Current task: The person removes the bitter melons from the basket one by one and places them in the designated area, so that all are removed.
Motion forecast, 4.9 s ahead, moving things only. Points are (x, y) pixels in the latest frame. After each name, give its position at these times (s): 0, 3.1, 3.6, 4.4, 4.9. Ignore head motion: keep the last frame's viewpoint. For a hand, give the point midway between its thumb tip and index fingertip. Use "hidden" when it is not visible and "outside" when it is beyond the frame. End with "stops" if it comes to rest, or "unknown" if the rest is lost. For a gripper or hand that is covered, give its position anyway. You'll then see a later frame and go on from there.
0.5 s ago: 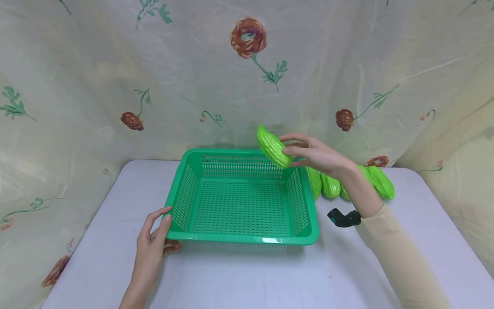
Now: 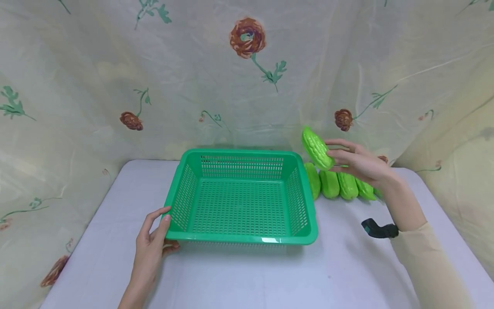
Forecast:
green toy bitter melon: (317, 149) (396, 182) stops
right hand: (325, 148) (396, 180) (400, 179) (396, 176) (399, 174)

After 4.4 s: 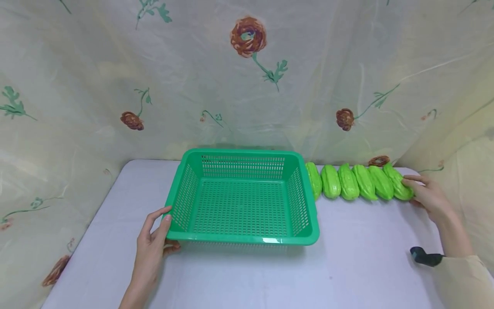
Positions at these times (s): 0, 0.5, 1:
right hand: (398, 176) (401, 174) (383, 163)

